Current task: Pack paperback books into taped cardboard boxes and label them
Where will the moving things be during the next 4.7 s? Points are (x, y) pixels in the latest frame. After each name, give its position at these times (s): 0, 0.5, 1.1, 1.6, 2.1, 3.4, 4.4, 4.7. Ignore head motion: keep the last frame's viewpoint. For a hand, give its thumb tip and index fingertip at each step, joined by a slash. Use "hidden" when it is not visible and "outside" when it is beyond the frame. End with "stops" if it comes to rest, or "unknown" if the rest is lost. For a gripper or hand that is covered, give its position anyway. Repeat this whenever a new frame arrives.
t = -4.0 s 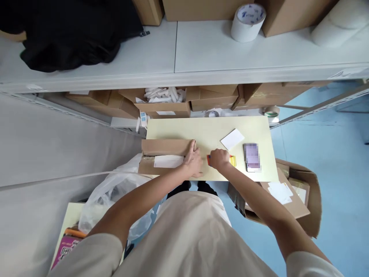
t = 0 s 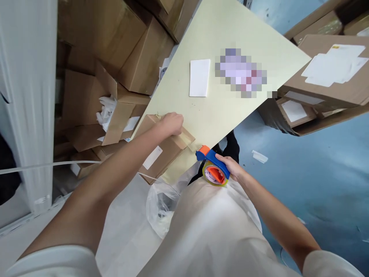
flat brown cardboard box: (160, 148) (155, 152) (149, 142) (138, 142) (148, 141) (141, 144) (146, 133) (146, 134)
orange and blue tape dispenser: (214, 166) (205, 171) (182, 113) (177, 111) (213, 137) (187, 111) (174, 97) (178, 99)
left hand: (178, 130)/(179, 128) (178, 141)/(179, 130) (146, 113)/(139, 111) (157, 123)/(147, 105) (158, 123)/(146, 105) (159, 131)/(137, 113) (151, 128)/(130, 116) unknown
right hand: (215, 155)/(213, 164) (206, 159)/(202, 165) (179, 100)/(177, 112) (171, 103)/(172, 104) (219, 146)/(207, 128) (192, 116)/(180, 105) (170, 100)/(164, 90) unknown

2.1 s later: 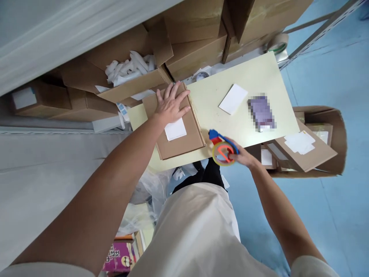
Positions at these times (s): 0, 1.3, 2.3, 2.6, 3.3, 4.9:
flat brown cardboard box: (175, 122) (164, 120) (171, 114) (171, 114) (169, 115) (171, 122)
orange and blue tape dispenser: (223, 148) (211, 116) (204, 99) (208, 103) (216, 112) (233, 98)
left hand: (189, 112)/(189, 91) (186, 119)/(177, 93) (179, 112)/(165, 90) unknown
right hand: (227, 157)/(223, 138) (217, 123)/(210, 109) (209, 100)/(204, 90) unknown

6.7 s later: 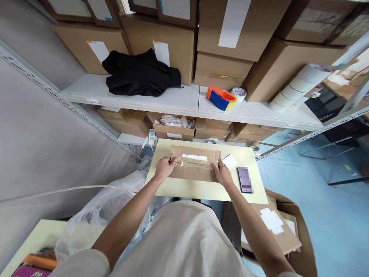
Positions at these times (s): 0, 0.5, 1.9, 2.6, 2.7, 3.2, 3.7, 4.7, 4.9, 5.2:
white adhesive label: (229, 162) (229, 162) (229, 162) (238, 152) (233, 146) (229, 154) (223, 143) (218, 152) (205, 156) (188, 170)
left hand: (176, 160)/(172, 167) (179, 162)/(169, 158) (228, 158)/(226, 155) (235, 146)/(234, 149) (233, 139)/(231, 142) (231, 152)/(231, 156) (230, 151)/(229, 154) (210, 154)/(208, 153) (200, 164)/(198, 162) (184, 173)/(185, 174)
right hand: (215, 164)/(215, 161) (207, 161)/(209, 158) (225, 172)/(222, 168) (239, 159)/(239, 154) (237, 158)/(235, 156) (233, 157)/(230, 158) (231, 157)/(228, 159) (229, 153)/(237, 145) (203, 170)/(207, 157) (193, 179)/(187, 173)

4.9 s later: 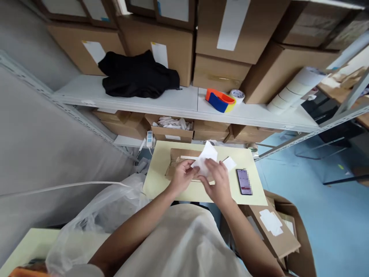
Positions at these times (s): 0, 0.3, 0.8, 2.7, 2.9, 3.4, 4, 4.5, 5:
white adhesive label: (205, 159) (189, 174) (166, 170) (197, 167) (183, 164) (191, 168) (193, 163) stops
left hand: (200, 167)/(198, 165) (184, 177)/(184, 178) (183, 186)/(183, 189) unknown
right hand: (203, 173)/(207, 160) (193, 183)/(187, 177) (182, 190)/(181, 187) (203, 172)/(203, 175) (189, 172)/(188, 172) (207, 168)/(207, 170) (204, 163)/(208, 160) (205, 163)/(205, 160) (195, 180)/(195, 168)

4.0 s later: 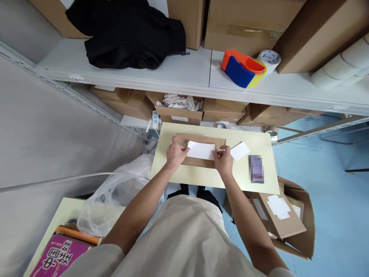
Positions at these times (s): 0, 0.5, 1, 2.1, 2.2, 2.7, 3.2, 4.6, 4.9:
flat brown cardboard box: (199, 151) (199, 151) (199, 151) (200, 150) (201, 150) (247, 185) (367, 251) hidden hidden
white adhesive label: (201, 151) (200, 150) (199, 150) (200, 149) (200, 150) (253, 189) outside hidden hidden
left hand: (188, 149)/(179, 137) (186, 147)/(180, 137) (188, 163)/(195, 154) (188, 151)/(177, 142) (189, 153)/(179, 143) (241, 175)/(232, 160) outside/(355, 212) (136, 213)/(127, 208) (123, 269)/(121, 261)
right hand: (215, 152)/(219, 149) (215, 151)/(216, 147) (203, 170)/(204, 156) (212, 153)/(221, 150) (212, 155)/(220, 152) (273, 213)/(277, 204) unknown

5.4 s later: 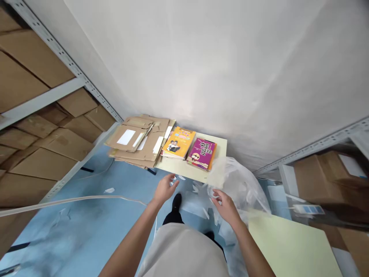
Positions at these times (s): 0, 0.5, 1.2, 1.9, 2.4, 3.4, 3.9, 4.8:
orange paperback book: (179, 143) (179, 141) (174, 157) (217, 187) outside outside outside outside
left hand: (178, 180)/(176, 175) (168, 148)/(165, 142) (164, 161)/(162, 160) (199, 187)/(204, 182) outside outside outside outside
right hand: (213, 199)/(211, 191) (183, 157)/(187, 151) (180, 162)/(183, 161) (224, 206)/(224, 204) outside outside outside outside

